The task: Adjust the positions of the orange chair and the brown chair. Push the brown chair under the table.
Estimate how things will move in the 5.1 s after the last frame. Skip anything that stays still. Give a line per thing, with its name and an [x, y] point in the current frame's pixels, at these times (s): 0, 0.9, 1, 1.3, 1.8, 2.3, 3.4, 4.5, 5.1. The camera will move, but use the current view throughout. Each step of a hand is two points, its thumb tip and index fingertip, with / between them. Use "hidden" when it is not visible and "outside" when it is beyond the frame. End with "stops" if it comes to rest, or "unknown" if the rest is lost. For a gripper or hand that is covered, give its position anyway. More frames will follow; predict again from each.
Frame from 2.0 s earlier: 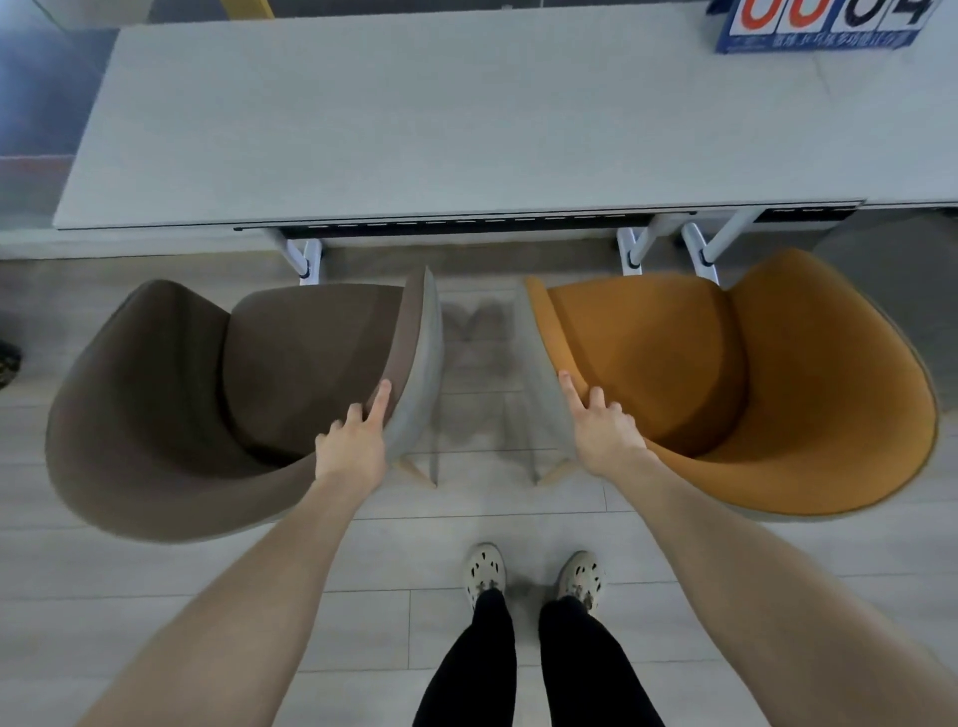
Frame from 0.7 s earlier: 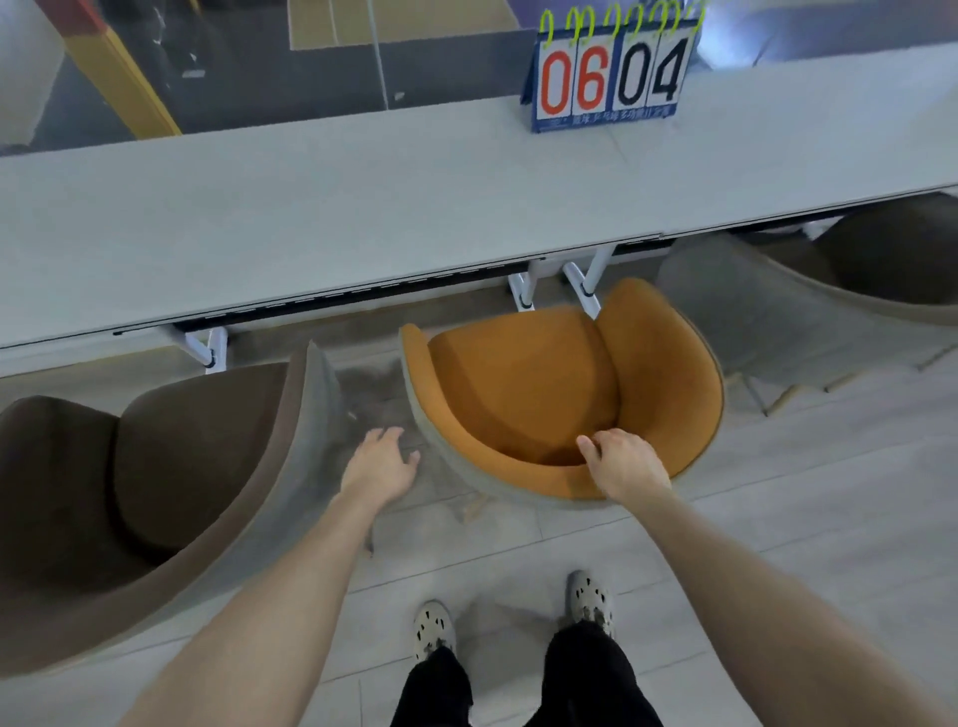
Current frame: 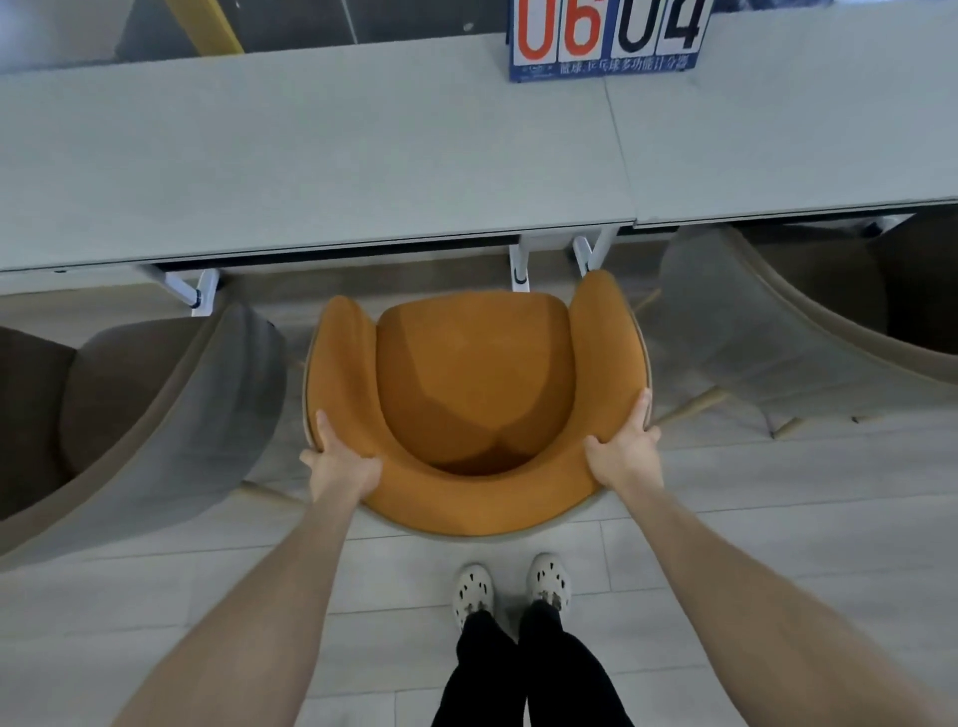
brown armchair: [816, 307] [816, 307] [816, 307] [816, 307] [816, 307] [816, 307] [842, 311] [822, 377] [805, 383]
left hand: [375, 461]/[319, 410] [376, 470]/[319, 416] [374, 472]/[317, 417] [370, 470]/[313, 417] [367, 468]/[312, 414] [412, 474]/[381, 452] [844, 314]/[763, 297] [841, 417]/[764, 374] [829, 427]/[758, 379]
right hand: [595, 439]/[653, 390] [599, 442]/[657, 391] [600, 445]/[657, 393] [594, 443]/[652, 391] [591, 440]/[649, 391] [653, 450]/[675, 428] outside outside outside

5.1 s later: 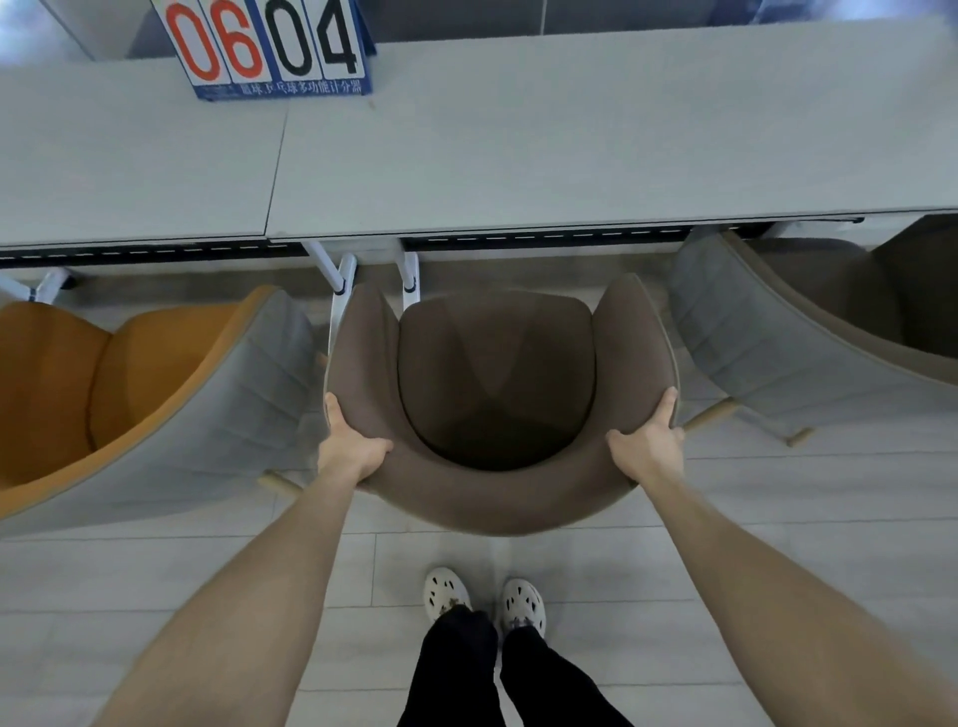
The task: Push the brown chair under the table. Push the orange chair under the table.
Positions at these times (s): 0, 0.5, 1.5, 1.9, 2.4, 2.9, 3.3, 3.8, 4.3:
orange armchair: [150, 397] [150, 397] [150, 397] [150, 397] [152, 403] [179, 411] [179, 413] [154, 424] [152, 417]
brown armchair: [498, 402] [491, 408] [496, 397] [527, 384] stops
left hand: [390, 443]/[325, 392] [380, 457]/[313, 405] [360, 436]/[319, 406] [176, 478]/[177, 469] outside outside outside outside outside
right hand: [616, 433]/[678, 387] [610, 438]/[667, 390] [576, 419]/[616, 389] [324, 414]/[340, 397] [120, 432]/[191, 432] [117, 441]/[202, 405] [123, 453]/[194, 418] [93, 468]/[165, 428] [93, 463]/[160, 427]

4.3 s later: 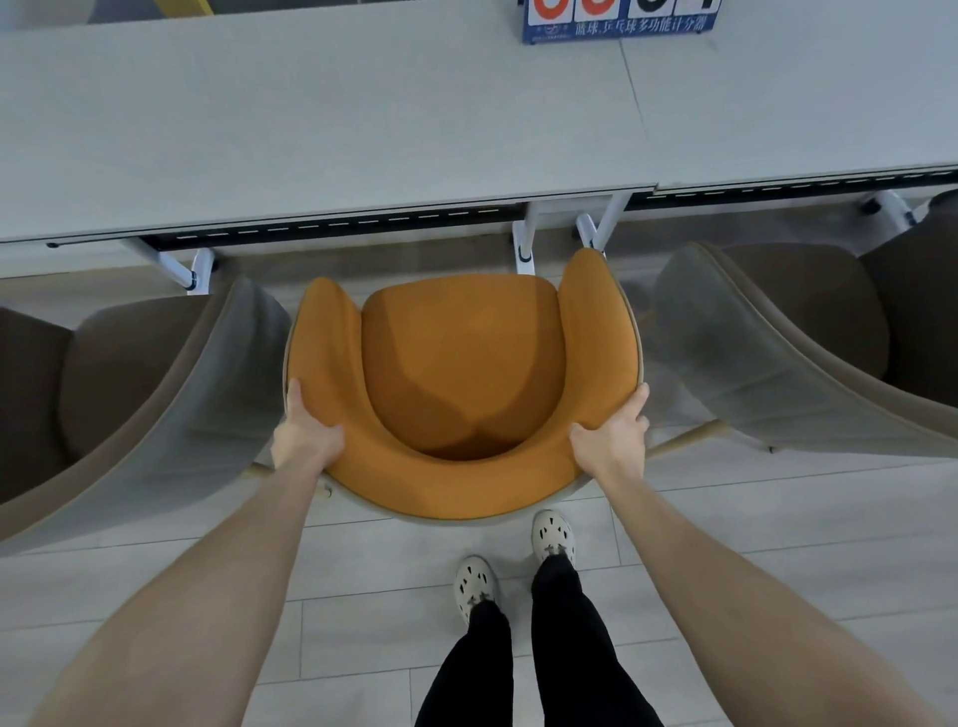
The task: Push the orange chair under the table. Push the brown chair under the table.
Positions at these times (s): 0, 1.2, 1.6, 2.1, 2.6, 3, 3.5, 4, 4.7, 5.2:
orange armchair: [464, 390] [475, 374] [475, 373] [467, 365] [437, 367] stops
brown armchair: [811, 333] [811, 333] [811, 333] [811, 333] [811, 333] [811, 333] [789, 340] [781, 345] [772, 338] [774, 335]
left hand: [339, 425]/[290, 381] [362, 411]/[306, 371] [371, 418]/[312, 375] [410, 419]/[379, 398] [619, 357]/[590, 335] [807, 378]/[768, 360] [884, 374]/[798, 349] [879, 406]/[810, 368] [848, 391]/[781, 351] [835, 391]/[773, 352]
right hand: [581, 428]/[652, 386] [597, 404]/[664, 363] [590, 400]/[662, 363] [626, 398]/[659, 393] [844, 378]/[848, 363] outside outside outside outside outside

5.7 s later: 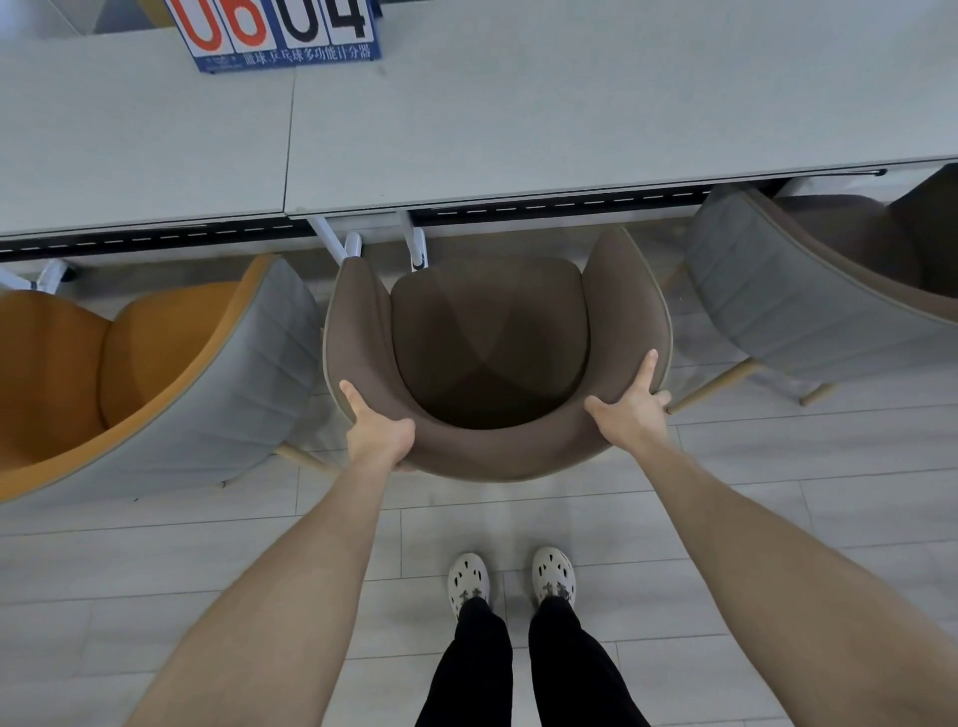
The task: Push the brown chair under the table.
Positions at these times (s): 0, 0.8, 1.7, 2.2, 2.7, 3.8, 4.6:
brown armchair: [494, 357] [469, 349] stops
brown armchair: [826, 277] [826, 277] [859, 263] [832, 276] [834, 285] [862, 324] [877, 354]
left hand: [405, 425]/[339, 382] [521, 384]/[509, 355] [941, 332]/[903, 280] [925, 368]/[902, 321] [900, 370]/[900, 343] [918, 432]/[908, 392] [913, 474]/[904, 443]
right hand: [594, 399]/[659, 349] [704, 426]/[715, 410] outside outside outside outside outside

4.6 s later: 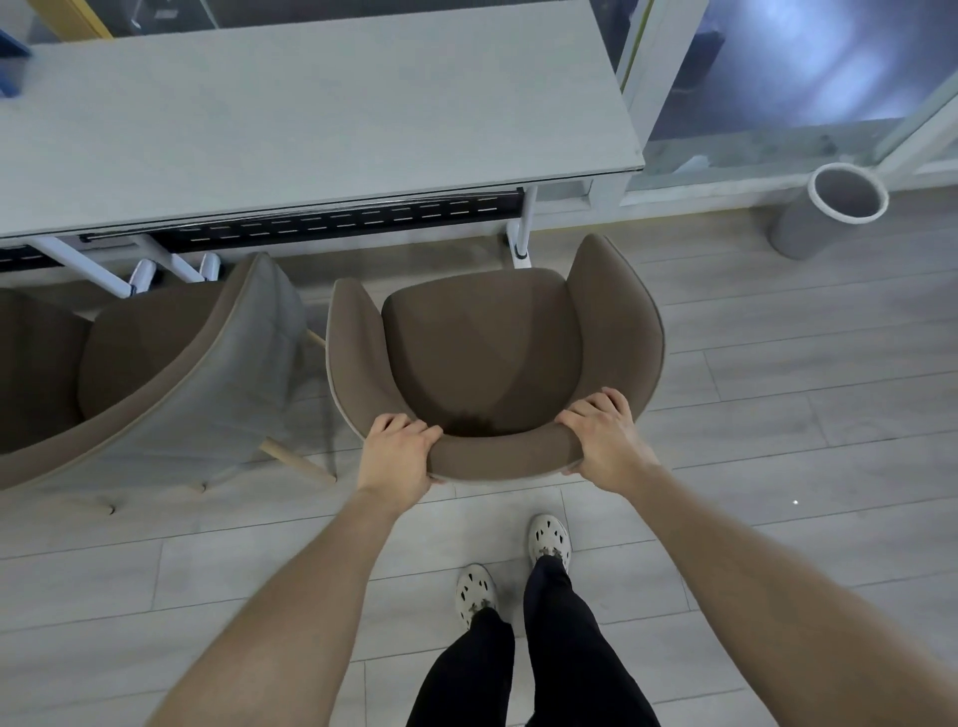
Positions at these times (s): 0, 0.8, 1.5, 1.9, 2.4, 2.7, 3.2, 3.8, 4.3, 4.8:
brown armchair: [147, 375] [147, 375] [147, 375] [147, 375] [147, 375] [147, 375] [147, 375] [147, 375] [146, 380] [179, 377]
brown armchair: [491, 364] [475, 350] [472, 355] [492, 360] [503, 341] [503, 342] [508, 341] [562, 332] stops
left hand: [423, 480]/[432, 449] [394, 465]/[408, 434] [389, 471]/[406, 442] [424, 474]/[433, 445] [450, 446]/[449, 415] [445, 443]/[450, 412] [427, 439]/[430, 386] [148, 447]/[150, 395] [22, 514]/[32, 449] outside/[7, 461]
right hand: [565, 483]/[563, 433] [534, 458]/[535, 411] [532, 470]/[538, 431] [559, 477]/[565, 438] [577, 443]/[573, 401] [579, 440]/[573, 401] [506, 451]/[518, 393] [246, 413]/[274, 374] [132, 444]/[163, 397] [75, 490]/[111, 426]

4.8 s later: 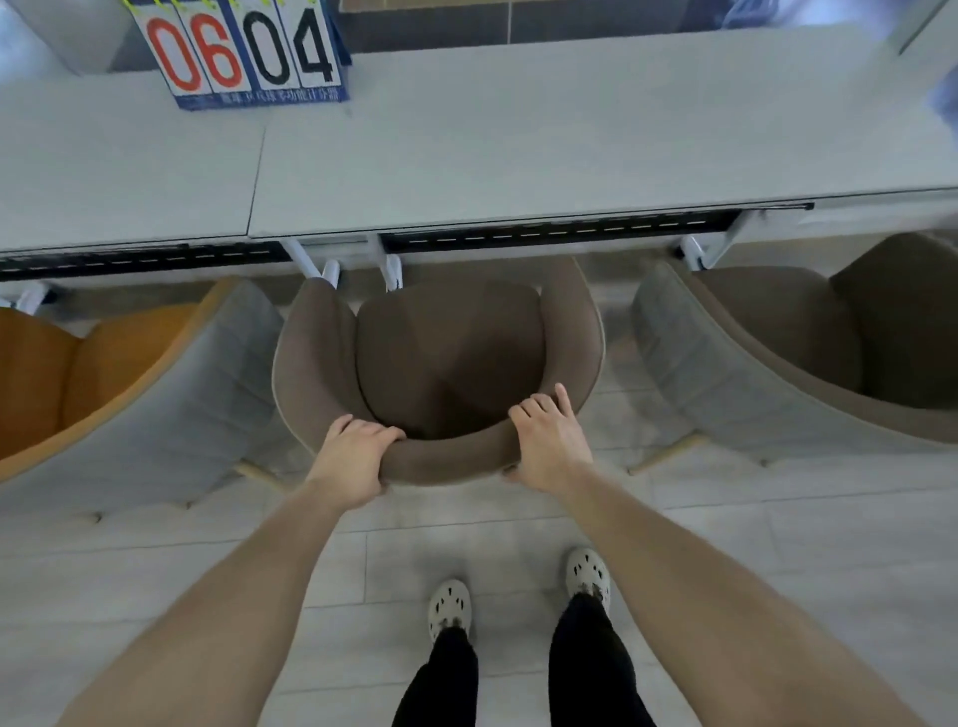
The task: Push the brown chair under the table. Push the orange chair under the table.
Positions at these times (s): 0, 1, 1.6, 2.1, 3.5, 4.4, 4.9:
orange armchair: [120, 393] [120, 393] [120, 393] [120, 393] [103, 403] [86, 405] [86, 405]
brown armchair: [445, 372] [455, 383] [475, 374] [540, 361] stops
left hand: [388, 495]/[403, 442] [390, 500]/[415, 463] [343, 501]/[348, 438] [26, 537]/[37, 487] outside outside outside
right hand: [500, 473]/[511, 413] [519, 486]/[527, 435] [415, 505]/[444, 429] [156, 506]/[195, 457] [4, 523]/[45, 472] outside outside

